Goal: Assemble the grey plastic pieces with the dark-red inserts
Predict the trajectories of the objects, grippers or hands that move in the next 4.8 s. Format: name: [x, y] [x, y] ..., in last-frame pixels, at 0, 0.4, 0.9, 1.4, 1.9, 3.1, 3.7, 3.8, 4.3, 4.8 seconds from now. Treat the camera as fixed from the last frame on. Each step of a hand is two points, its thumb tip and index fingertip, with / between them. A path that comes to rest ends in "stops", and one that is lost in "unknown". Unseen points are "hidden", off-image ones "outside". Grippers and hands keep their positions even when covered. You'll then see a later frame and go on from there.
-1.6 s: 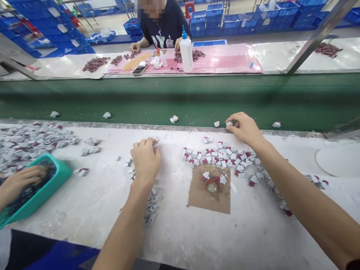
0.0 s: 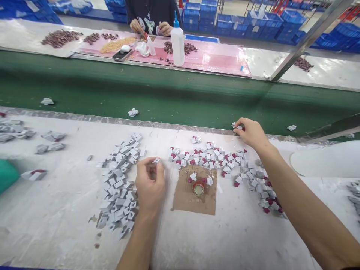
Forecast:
grey piece with dark-red insert: [236, 126] [259, 157] [221, 197] [224, 208] [220, 201] [204, 206] [190, 204] [191, 205] [194, 206] [192, 209]
grey plastic piece: [156, 160] [157, 161] [168, 177] [169, 190] [165, 190] [170, 198] [173, 197] [174, 199] [179, 207] [183, 209]
left hand: [160, 163]/[156, 159] [162, 164]/[157, 159] [174, 172]/[175, 168] [172, 188]/[168, 184] [167, 196]/[166, 187] [177, 196]/[175, 191] [184, 195]/[183, 189] [188, 194]/[188, 188] [205, 194]/[207, 188] [206, 199]/[209, 194]
right hand: [234, 127]/[234, 127] [255, 151]/[257, 154] [235, 193]/[234, 192] [230, 206]/[230, 197] [228, 202]/[227, 194] [225, 203]/[221, 199] [213, 199]/[208, 196] [214, 198]/[212, 193] [214, 196]/[215, 190] [207, 201]/[207, 196]

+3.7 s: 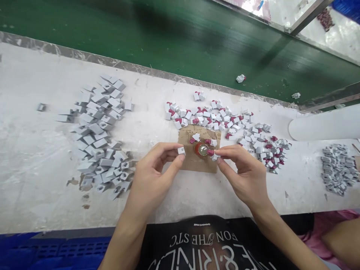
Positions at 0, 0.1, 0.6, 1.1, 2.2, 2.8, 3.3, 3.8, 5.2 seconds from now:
grey piece with dark-red insert: [213, 154] [219, 152] [226, 152] [219, 156] outside stops
grey plastic piece: [181, 151] [187, 149] [214, 150] [216, 154] [147, 27] stops
grey piece with dark-red insert: [241, 78] [241, 78] [241, 78] [241, 78] [234, 142] [236, 161] [219, 150] [213, 150] [228, 133]
grey plastic piece: hidden hidden hidden hidden hidden hidden [184, 126] [190, 133] [221, 129]
left hand: [186, 154]/[184, 149] [192, 153]/[190, 147] [216, 150]/[218, 144] [215, 156]/[219, 152] [154, 82]/[157, 75] [128, 112]/[133, 113] [181, 139]/[175, 135] [188, 144]/[184, 141] [216, 140]/[216, 138]
right hand: [218, 158]/[214, 154] [221, 156]/[221, 151] [225, 153]/[225, 147] [217, 158]/[217, 153] [229, 149]/[228, 145] [235, 166]/[229, 159] [218, 156]/[213, 149] [216, 156]/[210, 150] [219, 139]/[213, 134]

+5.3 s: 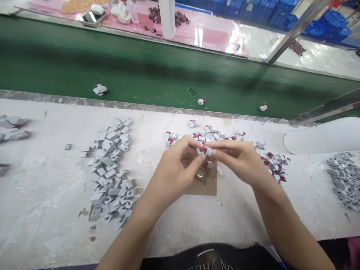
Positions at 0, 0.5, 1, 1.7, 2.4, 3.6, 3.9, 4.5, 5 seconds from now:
grey piece with dark-red insert: [207, 151] [185, 97] [79, 90] stops
grey plastic piece: hidden [180, 99] [75, 93] stops
grey piece with dark-red insert: [201, 101] [198, 101] [231, 173] [216, 180] [215, 179] [217, 160] [193, 103] [165, 101] [165, 101]
grey plastic piece: hidden hidden hidden [166, 169] [189, 178] [211, 160] [191, 103] [179, 103] [179, 103]
grey piece with dark-red insert: [263, 108] [263, 108] [263, 108] [263, 108] [263, 108] [263, 108] [200, 100] [225, 170] [225, 181]
left hand: [204, 152]/[204, 151] [182, 103]/[182, 104] [141, 137]/[137, 128] [168, 169]/[167, 165] [192, 172]/[190, 169] [204, 157]/[207, 156] [186, 108]/[189, 104] [178, 123]/[180, 116] [135, 145]/[142, 145]
right hand: [208, 148]/[202, 143] [199, 105]/[193, 100] [232, 178]/[232, 174] [220, 182]/[214, 178] [217, 174]/[215, 169] [209, 154]/[201, 148] [201, 103]/[195, 95] [222, 172]/[221, 169] [225, 183]/[221, 177]

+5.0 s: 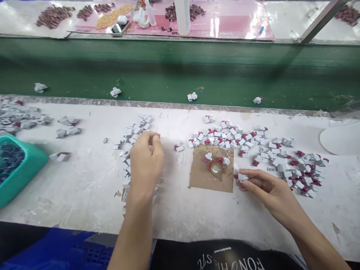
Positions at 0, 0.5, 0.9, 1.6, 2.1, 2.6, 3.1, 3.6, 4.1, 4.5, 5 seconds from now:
grey piece with dark-red insert: [241, 177] [242, 181] [236, 171] [220, 171] [235, 162] [236, 160] [200, 127] [201, 89] [187, 89] stops
grey plastic piece: hidden hidden [169, 148] [182, 169] [206, 164] [225, 157] [197, 127] [197, 91] [184, 92] stops
grey piece with dark-red insert: [258, 100] [258, 100] [258, 100] [258, 100] [258, 100] [258, 100] [258, 100] [216, 96] [244, 176] [245, 184] [226, 172]
left hand: [153, 139]/[159, 139] [152, 142]/[151, 139] [167, 149]/[166, 148] [182, 172]/[184, 162] [209, 166]/[214, 158] [227, 161]/[229, 156] [197, 135]/[199, 131] [198, 98]/[199, 97] [166, 125]/[170, 117] [146, 133]/[149, 130] [185, 168]/[188, 168]
right hand: [241, 179]/[237, 174] [246, 186]/[239, 180] [239, 176]/[236, 170] [229, 175]/[223, 172] [238, 161]/[235, 158] [236, 161]/[232, 157] [210, 121]/[202, 118] [213, 103]/[210, 100] [242, 181]/[239, 175] [247, 187]/[241, 184] [229, 175]/[222, 171]

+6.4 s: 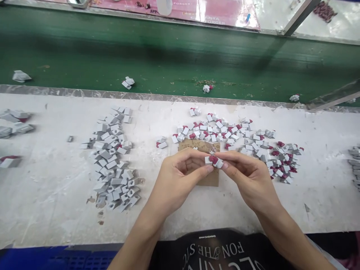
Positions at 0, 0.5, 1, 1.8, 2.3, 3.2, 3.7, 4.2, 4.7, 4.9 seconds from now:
grey piece with dark-red insert: [217, 161] [201, 127] [205, 78] [190, 70] stops
grey plastic piece: [208, 160] [192, 121] [201, 80] [185, 75] stops
grey piece with dark-red insert: [208, 88] [208, 88] [219, 87] [232, 169] [226, 171] [226, 170] [217, 166] [207, 168] [215, 161] [215, 159]
grey plastic piece: hidden hidden hidden hidden hidden [117, 174] [143, 168] [174, 165] [193, 160] [202, 157]
left hand: [215, 165]/[213, 160] [199, 138]/[198, 135] [198, 93]/[197, 90] [151, 135]/[153, 129] [125, 161]/[114, 159] [121, 171]/[115, 170] [146, 165]/[149, 161] [169, 170]/[177, 163] [197, 165]/[195, 158] [206, 162]/[207, 156]
right hand: [219, 161]/[215, 156] [205, 125]/[194, 121] [209, 84]/[204, 83] [235, 172]/[229, 167] [231, 171]/[225, 168] [229, 173]/[226, 169] [220, 168]/[218, 164] [213, 170]/[206, 165] [218, 162]/[215, 157] [217, 159]/[215, 153]

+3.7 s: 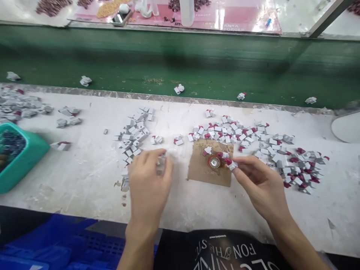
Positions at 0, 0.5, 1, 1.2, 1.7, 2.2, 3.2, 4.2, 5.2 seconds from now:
grey piece with dark-red insert: [231, 164] [221, 165] [230, 158] [230, 156] [226, 162] [197, 137] [195, 150] [195, 150] hidden
grey plastic piece: [161, 160] [189, 160] [208, 156] [216, 154] [217, 160] [190, 138] [190, 150] hidden hidden
grey piece with dark-red insert: [241, 96] [241, 96] [241, 96] [241, 96] [241, 96] [241, 96] [244, 171] [223, 161] [233, 145]
grey plastic piece: hidden hidden hidden hidden hidden hidden hidden [191, 144] [219, 150]
left hand: [165, 157]/[168, 154] [185, 164]/[192, 158] [212, 160]/[210, 154] [221, 158]/[222, 153] [223, 163]/[226, 161] [191, 138]/[196, 137] [153, 143]/[154, 132] [198, 147]/[193, 142] [225, 153]/[227, 151]
right hand: [234, 166]/[231, 162] [226, 168]/[220, 163] [232, 159]/[229, 154] [232, 156]/[230, 151] [226, 163]/[222, 157] [204, 97]/[194, 89] [249, 177]/[243, 173] [228, 166]/[222, 162] [227, 154]/[222, 150]

